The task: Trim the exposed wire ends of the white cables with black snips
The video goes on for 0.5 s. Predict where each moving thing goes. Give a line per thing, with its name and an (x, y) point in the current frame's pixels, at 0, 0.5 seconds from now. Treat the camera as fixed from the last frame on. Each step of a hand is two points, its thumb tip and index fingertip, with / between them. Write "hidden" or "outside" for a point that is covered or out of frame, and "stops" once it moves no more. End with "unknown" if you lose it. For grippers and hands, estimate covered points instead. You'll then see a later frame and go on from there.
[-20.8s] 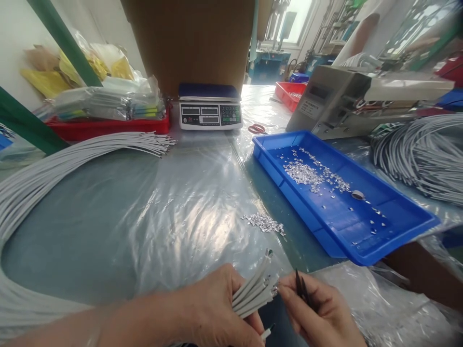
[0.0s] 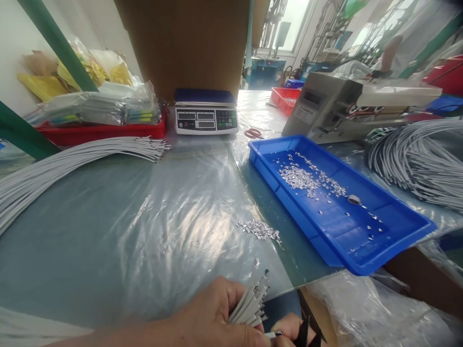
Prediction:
left hand: outside/(251, 339) outside

